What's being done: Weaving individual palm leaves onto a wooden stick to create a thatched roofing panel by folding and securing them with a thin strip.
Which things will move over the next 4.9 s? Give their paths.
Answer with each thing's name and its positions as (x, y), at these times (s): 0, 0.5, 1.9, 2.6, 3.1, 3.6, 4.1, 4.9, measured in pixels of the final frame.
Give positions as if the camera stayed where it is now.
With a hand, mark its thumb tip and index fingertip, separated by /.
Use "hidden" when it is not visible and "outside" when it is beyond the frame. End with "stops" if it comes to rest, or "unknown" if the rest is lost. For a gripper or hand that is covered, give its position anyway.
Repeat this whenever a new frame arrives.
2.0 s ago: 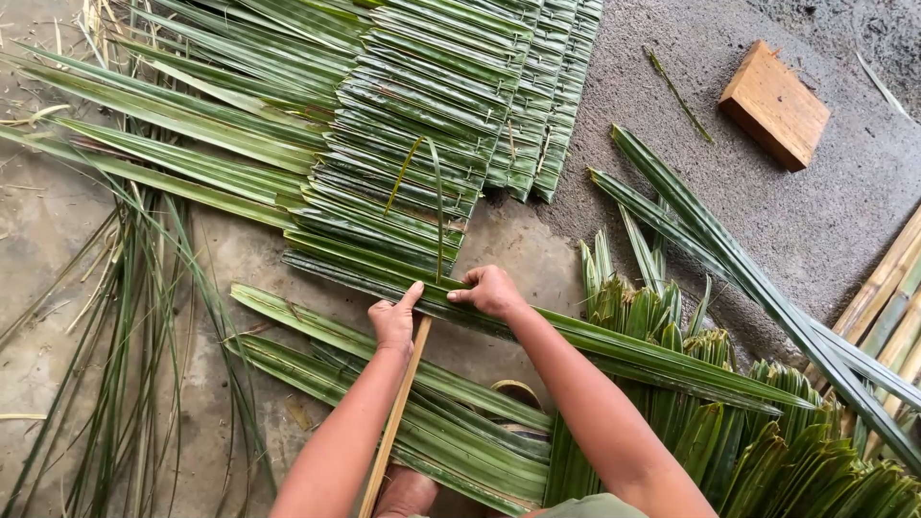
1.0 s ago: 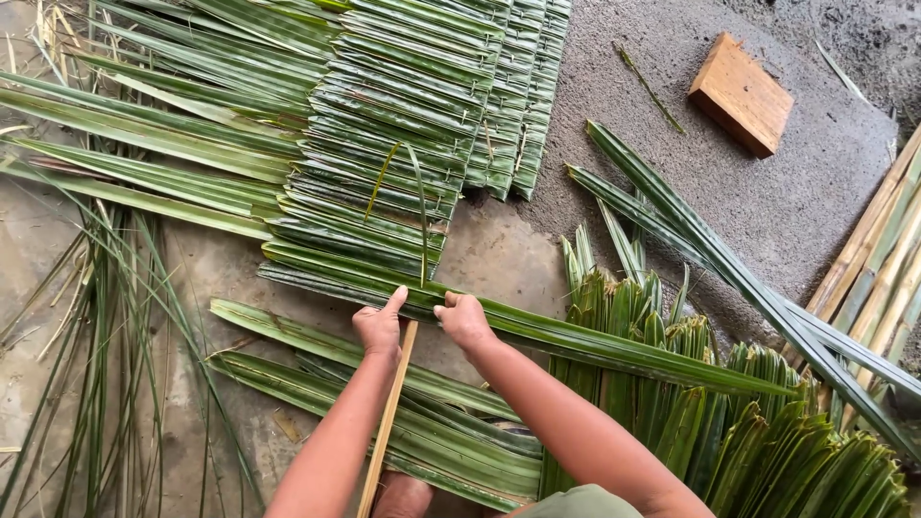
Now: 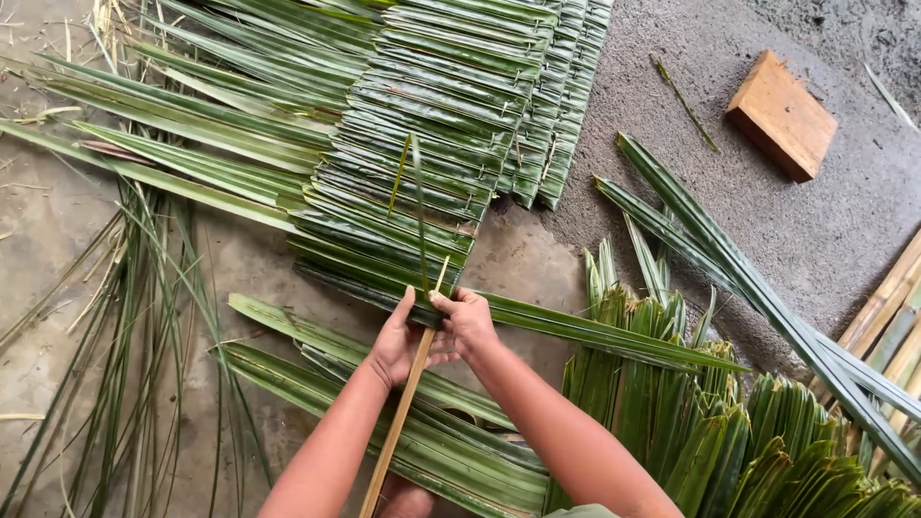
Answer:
pair of long palm leaves: (453, 304) (363, 284) (354, 280) (349, 281) (348, 286) (354, 284) (356, 279) (361, 277)
left hand: (412, 280)/(449, 317) (282, 269)/(267, 274) (440, 299)/(419, 295) (425, 304)/(412, 307) (427, 302)/(413, 304) (426, 296)/(412, 303) (424, 295)/(416, 306) (423, 291)/(413, 299)
right hand: (424, 296)/(430, 292) (430, 296)/(436, 291) (435, 298)/(440, 294) (443, 286)/(465, 284) (466, 293)/(465, 299) (434, 344)/(441, 338) (437, 326)/(433, 333) (439, 323)/(437, 330)

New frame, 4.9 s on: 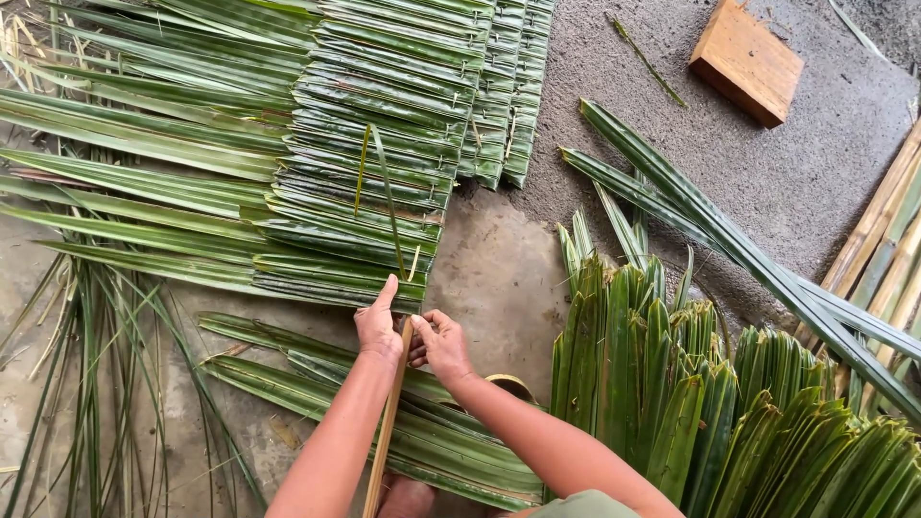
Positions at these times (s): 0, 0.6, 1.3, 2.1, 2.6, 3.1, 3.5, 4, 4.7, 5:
pair of long palm leaves: (328, 279) (327, 277) (323, 273) (313, 293) (320, 292) (320, 289) (327, 287) (325, 285) (327, 278) (330, 275)
left hand: (395, 285)/(387, 294) (395, 284)/(385, 294) (397, 281)/(389, 283) (388, 295)/(378, 306) (390, 290)/(382, 304) (382, 298)/(375, 306) (388, 296)/(378, 309) (398, 277)/(388, 300) stops
right hand: (414, 316)/(413, 323) (415, 313)/(411, 322) (423, 290)/(419, 279) (404, 288)/(403, 278) (414, 282)/(411, 283) (421, 286)/(407, 285) (417, 283)/(424, 282) (420, 290)/(416, 294) (424, 282)/(418, 290) (409, 321)/(419, 310)

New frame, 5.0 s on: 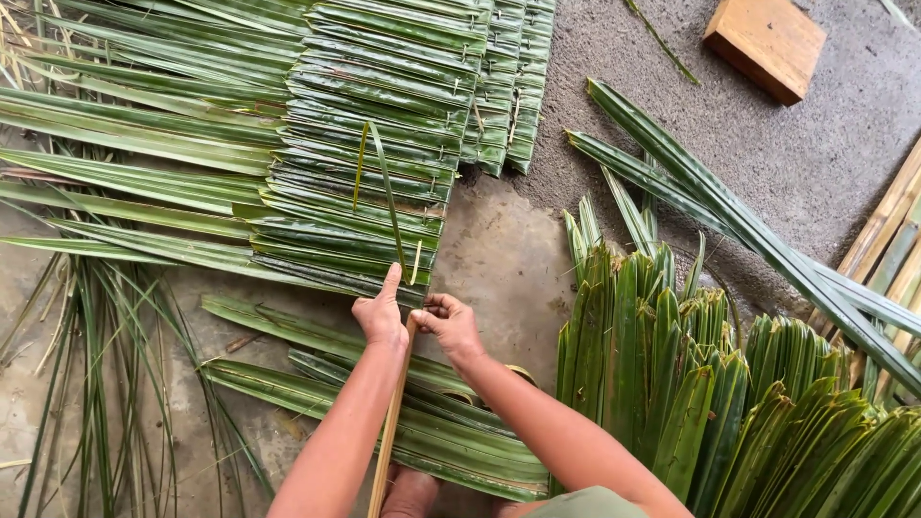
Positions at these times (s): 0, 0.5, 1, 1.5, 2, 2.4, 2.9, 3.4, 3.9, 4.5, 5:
left hand: (398, 270)/(386, 291) (399, 274)/(382, 300) (406, 269)/(388, 288) (406, 272)/(385, 290) (401, 273)/(389, 285) (396, 262)/(384, 276) (405, 265)/(389, 287) (395, 266)/(381, 286) (402, 256)/(388, 267) (404, 249)/(386, 276) (405, 259)/(389, 281)
right hand: (412, 312)/(422, 300) (417, 304)/(426, 288) (415, 263)/(417, 261) (405, 254)/(417, 255) (406, 249)/(414, 255) (404, 256)/(413, 254) (403, 261)/(417, 250) (404, 261)/(417, 247) (404, 260)/(417, 248) (411, 250)/(419, 246) (411, 206)/(408, 185)

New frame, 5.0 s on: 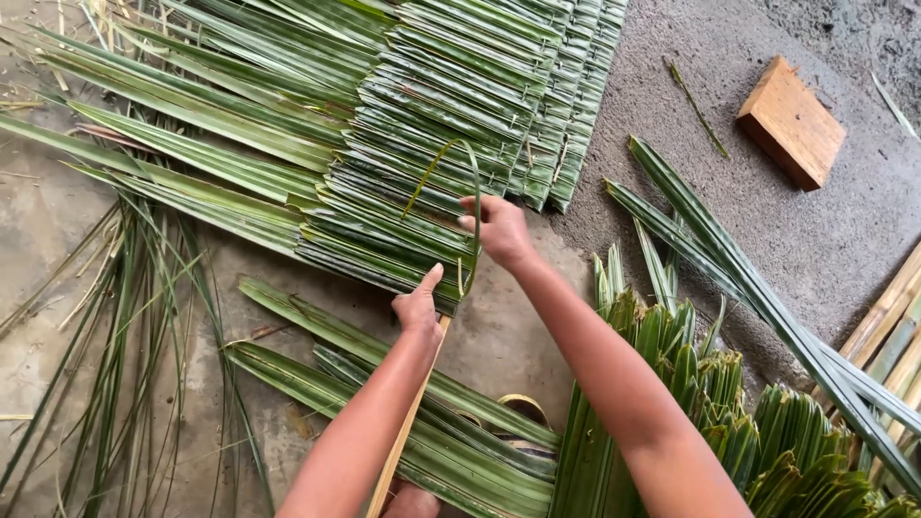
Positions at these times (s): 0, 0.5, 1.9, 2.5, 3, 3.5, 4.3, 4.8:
thin binding strip: (473, 170) (439, 182) (548, 212) (604, 235) (553, 285) (514, 291) (435, 288) (466, 185)
woven thatch panel: (439, 137) (439, 137) (433, 143) (428, 145) (426, 148) (423, 147) (426, 141) (422, 138)
left hand: (441, 271)/(418, 291) (444, 269)/(421, 288) (433, 274)/(415, 291) (437, 265)/(411, 283) (438, 258)/(407, 285) (439, 258)/(413, 282) (434, 257)/(416, 280) (431, 254)/(408, 275)
right hand: (457, 222)/(458, 203) (391, 205)/(394, 203) (430, 198)/(432, 192) (466, 257)/(466, 256) (455, 263)/(459, 263) (452, 265)/(458, 266) (469, 258)/(464, 247) (484, 256)/(480, 254)

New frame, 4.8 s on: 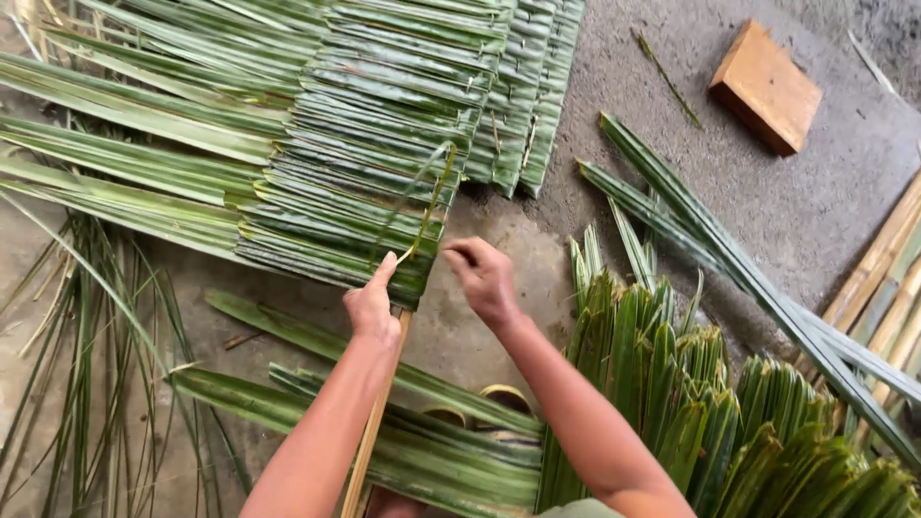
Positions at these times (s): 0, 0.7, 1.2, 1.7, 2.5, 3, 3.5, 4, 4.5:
pair of long palm leaves: (317, 256) (311, 255) (318, 261) (321, 261) (329, 261) (336, 259) (331, 259) (327, 256) (320, 256)
thin binding strip: (424, 180) (329, 277) (341, 318) (344, 317) (404, 290) (407, 280) (414, 286) (359, 270) (409, 267)
wooden stick: (376, 414) (374, 417) (377, 420) (377, 419) (383, 416) (394, 406) (397, 395) (395, 406) (396, 407)
woven thatch panel: (381, 132) (379, 131) (381, 136) (384, 135) (393, 134) (400, 120) (403, 90) stops
left hand: (398, 253)/(379, 275) (391, 258)/(367, 286) (397, 262)/(385, 283) (414, 245)/(372, 277) (401, 268)/(387, 288) (408, 264)/(400, 283) (399, 260)/(372, 297) (379, 251)/(370, 273) (379, 256)/(374, 274)
right hand: (449, 251)/(445, 250) (428, 299)/(436, 314) (420, 277)/(431, 282) (416, 280)/(428, 284) (436, 283)/(438, 279) (393, 335)/(388, 337) (434, 209)/(439, 211) (349, 229)/(344, 224) (347, 244)/(348, 240)

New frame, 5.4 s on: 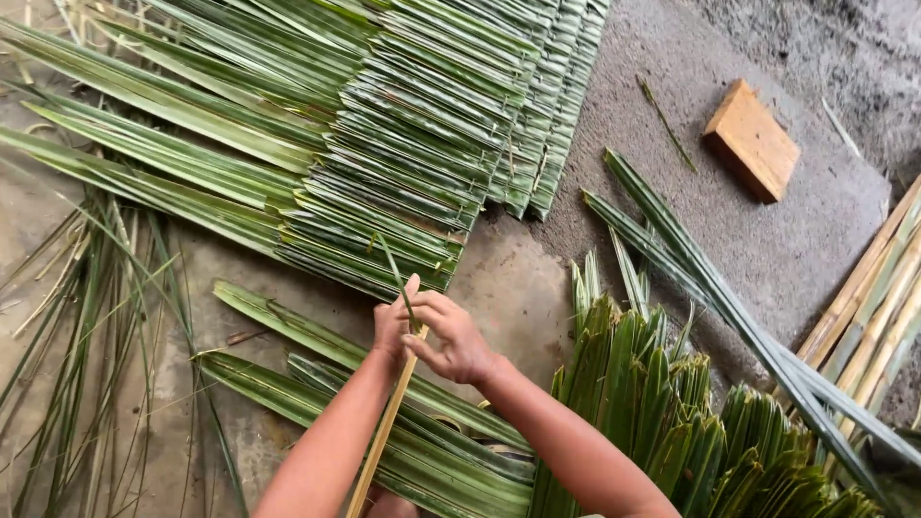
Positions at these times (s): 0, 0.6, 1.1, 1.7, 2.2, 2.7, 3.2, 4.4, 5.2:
pair of long palm leaves: (343, 262) (354, 253) stops
thin binding strip: (403, 292) (401, 353) (402, 346) (391, 341) stops
wooden stick: (387, 423) (401, 396) (406, 386) (424, 410) stops
woven thatch panel: (420, 140) (425, 139) (430, 134) (453, 159) stops
green palm leaf: hidden hidden hidden hidden (647, 496) (647, 517) (628, 453) (560, 425) (529, 437)
dark green palm leaf: hidden hidden hidden hidden hidden hidden hidden (615, 431) (564, 472)
left hand: (421, 280)/(421, 307) (418, 270)/(457, 309) (422, 266)/(459, 304) (362, 318)/(377, 318) (451, 429)/(465, 421) (565, 438)/(566, 439) (618, 419)/(612, 398) (556, 402)/(542, 363) (495, 404)/(499, 395)
right hand: (399, 336)/(396, 318) (380, 388)/(405, 429) (386, 382)/(406, 422) (628, 472)/(624, 462) outside outside/(668, 510) (629, 469)/(630, 445) (629, 379)/(625, 368) outside/(818, 494)

